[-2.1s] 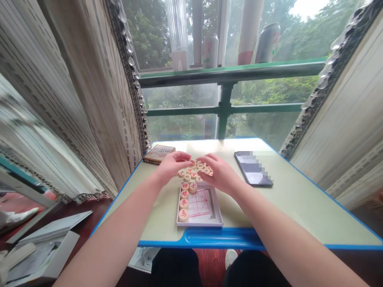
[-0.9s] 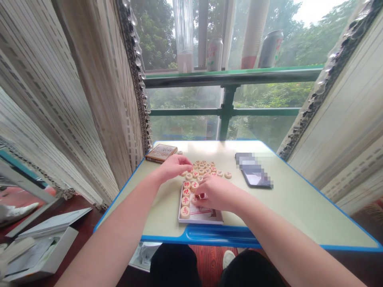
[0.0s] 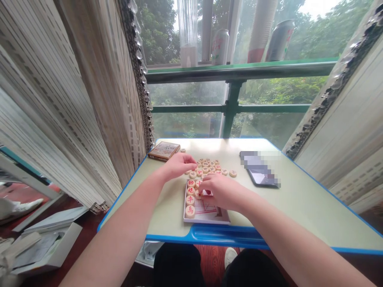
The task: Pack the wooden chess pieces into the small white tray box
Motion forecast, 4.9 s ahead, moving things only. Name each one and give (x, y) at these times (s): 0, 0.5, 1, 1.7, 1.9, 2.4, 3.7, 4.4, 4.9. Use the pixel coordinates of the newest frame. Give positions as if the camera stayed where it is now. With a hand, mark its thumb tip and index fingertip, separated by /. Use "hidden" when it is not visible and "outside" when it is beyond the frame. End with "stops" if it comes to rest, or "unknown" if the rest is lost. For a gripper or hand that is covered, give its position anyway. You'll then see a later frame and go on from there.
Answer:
round wooden chess piece: hidden hidden hidden (219, 166) (218, 164) (207, 175) (199, 192) stops
left hand: (197, 166)/(196, 167) (196, 166)/(196, 168) (192, 169)/(198, 169) (194, 168)/(200, 172) (193, 167)/(201, 170) stops
right hand: (204, 196)/(201, 198) (201, 183)/(201, 184) (220, 163)/(217, 166) (220, 166)/(219, 165) (219, 164)/(219, 163) (208, 176)/(206, 174) (198, 196)/(204, 192) (201, 195)/(203, 197) (204, 196)/(202, 197)

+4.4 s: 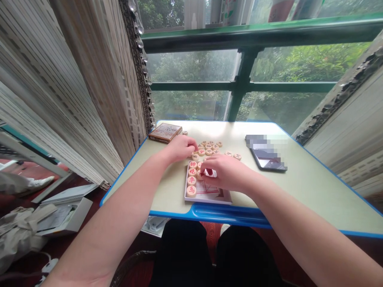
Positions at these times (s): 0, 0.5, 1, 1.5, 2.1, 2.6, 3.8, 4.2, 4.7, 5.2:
round wooden chess piece: hidden hidden hidden hidden hidden (221, 154) (210, 149) (208, 163) (200, 186) (200, 185)
left hand: (192, 149)/(197, 152) (193, 149)/(197, 154) (193, 149)/(197, 154) (193, 149)/(197, 154) (196, 151)/(201, 153) (202, 149)/(206, 153) (208, 154)/(211, 151) (199, 156)/(201, 158) (198, 154)/(197, 158) (198, 154)/(197, 157)
right hand: (204, 177)/(206, 179) (207, 178)/(205, 179) (204, 179)/(203, 175) (202, 177)/(201, 178) (224, 145)/(218, 148) (223, 157)/(220, 155) (211, 151)/(212, 147) (211, 169)/(207, 155) (207, 188)/(207, 193) (205, 186)/(205, 189)

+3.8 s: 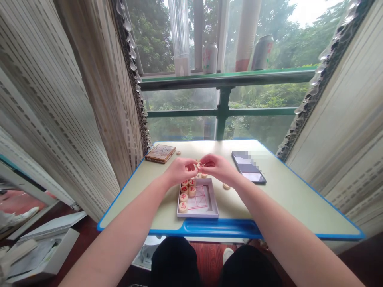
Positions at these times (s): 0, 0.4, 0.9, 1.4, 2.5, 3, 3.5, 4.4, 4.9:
round wooden chess piece: (199, 167) (197, 179) (191, 202) (191, 201) (191, 200) (191, 200) (191, 200) hidden hidden
round wooden chess piece: hidden hidden hidden hidden hidden (209, 167) (210, 168) (192, 200) (192, 199)
left hand: (197, 172)/(200, 169) (189, 173)/(191, 175) (188, 172)/(188, 175) (188, 171)/(188, 175) (189, 171)/(192, 174) (190, 173)/(194, 175) (184, 167)/(192, 168) (185, 168)/(192, 171) (185, 169)/(190, 171)
right hand: (198, 168)/(199, 165) (199, 184)/(195, 173) (196, 203)/(196, 208) (195, 201)/(195, 204) (207, 172)/(204, 173) (205, 170)/(207, 166) (207, 171)/(207, 169) (193, 205)/(196, 199) (196, 204)/(196, 199)

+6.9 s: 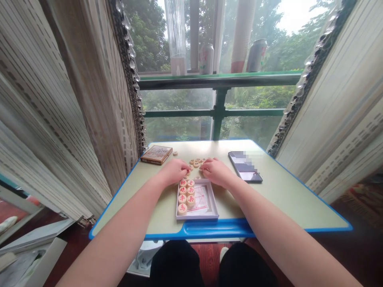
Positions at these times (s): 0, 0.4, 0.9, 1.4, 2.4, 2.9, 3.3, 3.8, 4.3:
small white tray box: (197, 199) (197, 199) (197, 199) (197, 199) (198, 196) (198, 184) stops
round wooden chess piece: hidden hidden hidden hidden hidden hidden (209, 173) (207, 182) (203, 192)
left hand: (186, 170)/(192, 171) (185, 169)/(193, 171) (190, 170)/(191, 169) (190, 168)/(190, 169) (188, 166)/(187, 170) (189, 164)/(185, 170) (188, 163)/(184, 170) (188, 165)/(187, 169) (190, 166)/(189, 169)
right hand: (205, 168)/(200, 170) (207, 169)/(203, 168) (209, 166)/(203, 165) (207, 159)/(201, 155) (202, 177)/(203, 178) (204, 168)/(205, 170) (209, 175)/(205, 174) (212, 188)/(204, 182) (206, 193)/(207, 191)

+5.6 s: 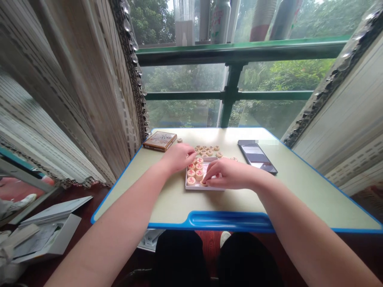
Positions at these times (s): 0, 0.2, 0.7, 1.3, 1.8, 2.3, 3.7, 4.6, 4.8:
left hand: (196, 153)/(194, 157) (194, 151)/(193, 154) (194, 152)/(192, 155) (194, 151)/(192, 155) (198, 151)/(200, 150) (197, 150)/(195, 152) (200, 148)/(200, 146) (206, 153)/(200, 148) (208, 155)/(202, 149)
right hand: (210, 182)/(204, 187) (210, 182)/(202, 187) (213, 182)/(211, 189) (209, 166)/(217, 176) (207, 153)/(203, 153) (205, 154)/(203, 157) (210, 149)/(204, 146) (208, 149)/(202, 146) (207, 148)/(202, 148)

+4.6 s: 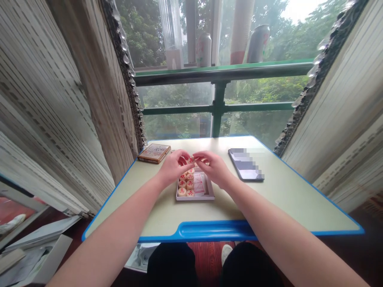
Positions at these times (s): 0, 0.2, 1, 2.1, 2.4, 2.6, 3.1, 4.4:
round wooden chess piece: (193, 160) (194, 161) (197, 164) (194, 182) (193, 188) (193, 190) stops
left hand: (196, 164)/(190, 159) (198, 166)/(192, 160) (197, 167)/(192, 161) (181, 165)/(189, 160) (184, 168)/(192, 163) (186, 169)/(193, 165) (187, 169)/(193, 166) (182, 163)/(188, 161)
right hand: (197, 161)/(192, 157) (196, 160)/(192, 159) (196, 165)/(193, 162) (194, 186)/(193, 181) (194, 195)/(192, 191) (195, 194)/(194, 191) (193, 195)/(194, 193) (220, 157)/(213, 154)

